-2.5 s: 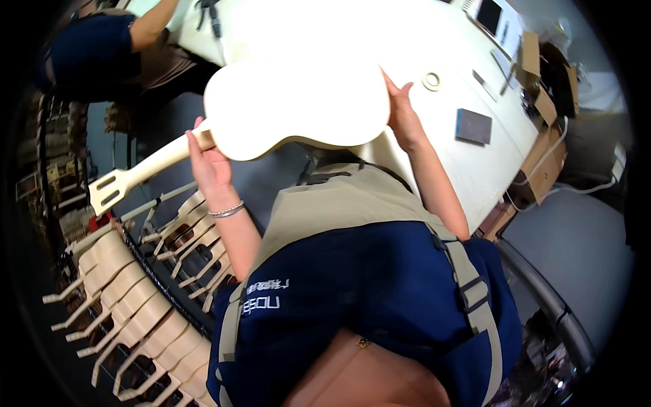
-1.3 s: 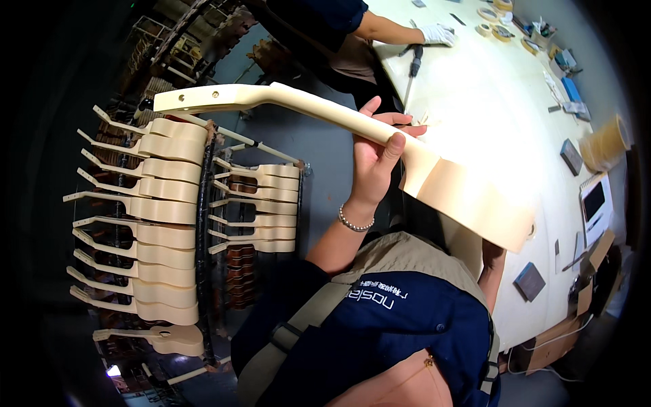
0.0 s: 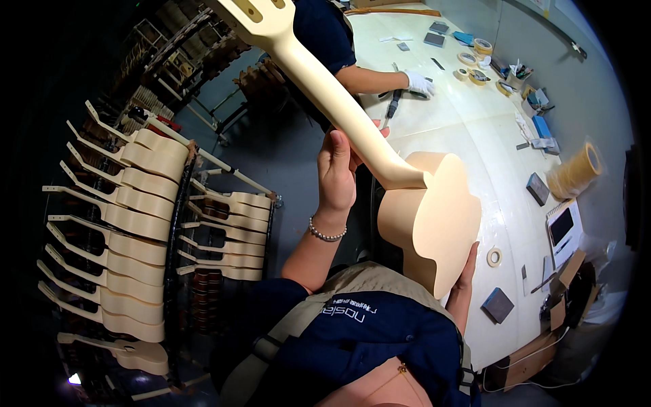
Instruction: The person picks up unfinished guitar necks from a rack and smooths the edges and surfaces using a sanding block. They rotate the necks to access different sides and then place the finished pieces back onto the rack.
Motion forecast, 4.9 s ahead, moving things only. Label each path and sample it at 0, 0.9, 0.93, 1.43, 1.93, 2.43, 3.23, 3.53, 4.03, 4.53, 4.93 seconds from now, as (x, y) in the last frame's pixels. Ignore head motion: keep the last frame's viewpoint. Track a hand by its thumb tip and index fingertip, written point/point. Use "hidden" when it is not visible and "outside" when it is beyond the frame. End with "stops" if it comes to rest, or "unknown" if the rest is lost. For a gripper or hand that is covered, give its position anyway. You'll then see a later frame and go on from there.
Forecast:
unfinished pale wooden ukulele: (407, 188) (399, 187) (399, 187) (389, 188) (325, 189) (303, 193) (452, 196) (447, 184) stops
left hand: (329, 133)/(365, 117) (333, 136)/(350, 116) (334, 137)/(350, 116) (337, 145)/(331, 102) (325, 151)/(315, 122) (323, 168)/(298, 127) (470, 112)/(472, 89) (459, 96)/(460, 82) (459, 95)/(455, 74) (461, 92)/(466, 71) (457, 90)/(461, 70)
right hand: (477, 242)/(457, 228) (460, 240)/(438, 231) (459, 240)/(436, 232) (445, 238)/(417, 236) (451, 240)/(415, 240) (439, 233)/(422, 228) (441, 183)/(457, 161) (441, 184)/(457, 156) (437, 180)/(456, 154) (436, 175)/(460, 152) (433, 174)/(458, 150)

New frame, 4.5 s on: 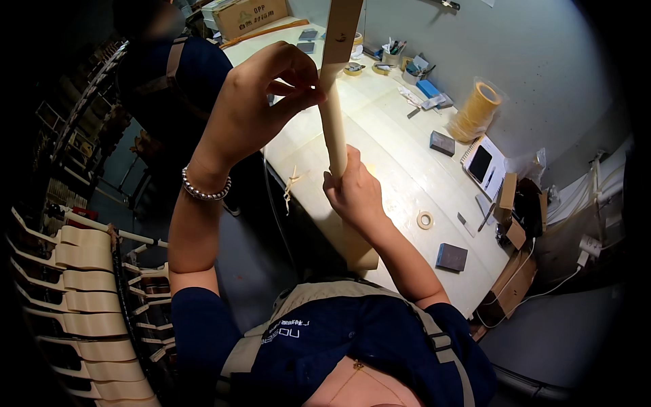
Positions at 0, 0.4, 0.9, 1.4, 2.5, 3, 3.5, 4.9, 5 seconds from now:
unfinished pale wooden ukulele: (341, 178) (339, 178) (341, 178) (346, 167) (387, 174) (397, 175) (409, 174) (386, 148) (385, 143)
long strip of masking tape: hidden hidden (323, 78) (331, 88) (305, 205) (234, 131) (204, 249) hidden hidden
left hand: (316, 94)/(314, 72) (311, 93)/(310, 74) (324, 106)/(302, 96) (329, 95)/(322, 84) (214, 207)/(221, 207) (73, 209)/(75, 207) (100, 266)/(97, 258) (349, 83)/(350, 61) (349, 70)/(354, 50)
right hand: (329, 175)/(343, 146) (327, 175)/(341, 145) (321, 172)/(343, 142) (330, 165)/(346, 140) (403, 152)/(377, 138) (419, 167)/(385, 145) (439, 167)/(403, 149) (380, 147)/(385, 143) (375, 147)/(382, 143)

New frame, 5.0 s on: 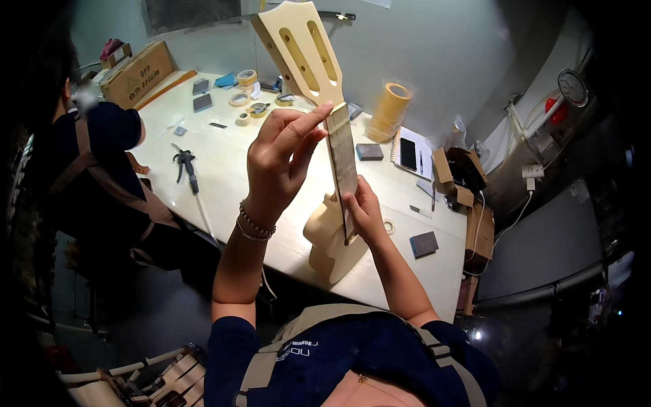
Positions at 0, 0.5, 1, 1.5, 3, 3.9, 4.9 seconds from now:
unfinished pale wooden ukulele: (346, 183) (332, 183) (333, 192) (338, 195) (374, 211) (374, 276) (365, 269)
short strip of masking tape: hidden (315, 118) (312, 126) (318, 128) (256, 323) hidden hidden
left hand: (318, 131)/(327, 111) (304, 128)/(304, 120) (306, 128)/(298, 126) (318, 130)/(308, 130) (251, 307)/(248, 303) (312, 252)/(306, 248) (367, 254)/(348, 248)
right hand: (341, 192)/(340, 183) (331, 197)/(332, 185) (332, 204)/(334, 190) (337, 205)/(338, 191) (375, 183)/(404, 158) (359, 259)/(351, 254) (416, 209)/(414, 202)

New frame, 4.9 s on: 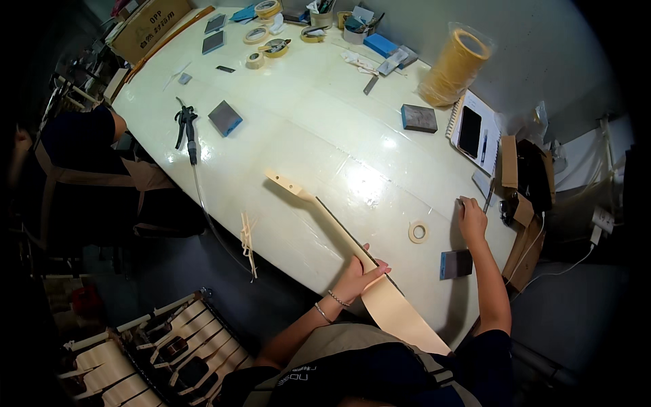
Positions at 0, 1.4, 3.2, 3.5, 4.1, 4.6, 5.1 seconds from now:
unfinished pale wooden ukulele: (376, 280) (359, 250) (369, 286) stops
small metal scraper blade: (460, 205) (376, 66) (381, 275) (382, 279) (378, 275) (383, 280) (379, 277)
left hand: (382, 265)/(365, 245) (379, 257)/(363, 238) (369, 254)/(364, 251) (368, 254)/(363, 253) stops
right hand: (463, 208)/(463, 198) (380, 74)/(382, 69) (395, 274)/(386, 269) (398, 276)/(387, 271) (395, 274)/(387, 268) (400, 278)/(390, 272) (393, 274)/(389, 270)

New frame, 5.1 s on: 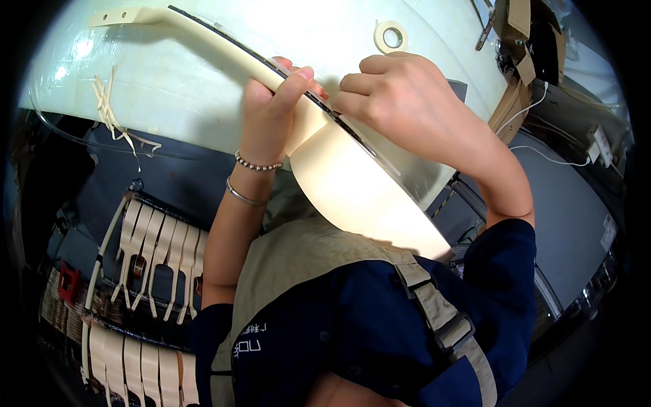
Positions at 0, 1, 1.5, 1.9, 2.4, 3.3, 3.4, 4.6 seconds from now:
gray and blue sanding block: (458, 90) (458, 90) (458, 90) (458, 90) (458, 90) (434, 92) (437, 98) (334, 83)
small metal scraper blade: (337, 113) (338, 109) (341, 109) (340, 107) (395, 116) (454, 43) stops
left hand: (308, 68)/(296, 77) (307, 69)/(295, 74) (306, 68)/(294, 77) (305, 69)/(297, 75) (296, 69)/(286, 56) (312, 100)/(272, 58) (314, 100)/(273, 59) (261, 79)/(278, 58)
right hand: (363, 108)/(353, 99) (366, 106)/(348, 96) (365, 105)/(348, 96) (359, 104)/(346, 98) (361, 138)/(350, 112) (433, 122)/(428, 73) (438, 120)/(433, 75) (330, 77)/(334, 45)

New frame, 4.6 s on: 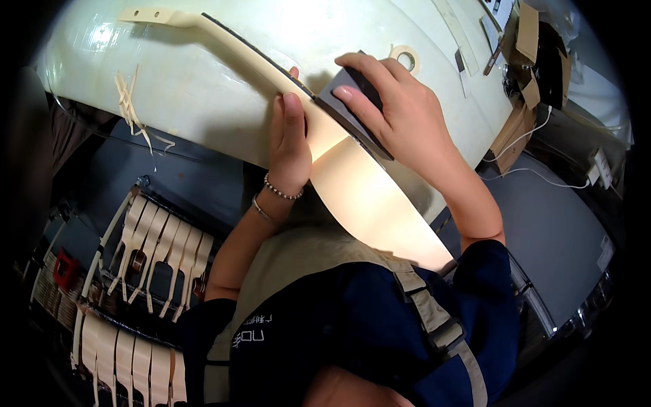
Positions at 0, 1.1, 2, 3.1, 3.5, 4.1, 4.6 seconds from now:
unfinished pale wooden ukulele: (331, 142) (328, 141) (330, 142) (333, 149) outside (275, 48) (297, 61)
gray and blue sanding block: (353, 107) (229, 28) (249, 35) (330, 46) (553, 111) (435, 161) (422, 170)
left hand: (283, 94)/(298, 74) (300, 102)/(304, 77) (290, 96)/(309, 75) (336, 117)/(301, 72) unknown
right hand: (347, 99)/(353, 68) outside (254, 9)/(272, 3) (337, 11)/outside (576, 101)/(554, 70) (427, 134)/(424, 113) (406, 157)/(413, 134)

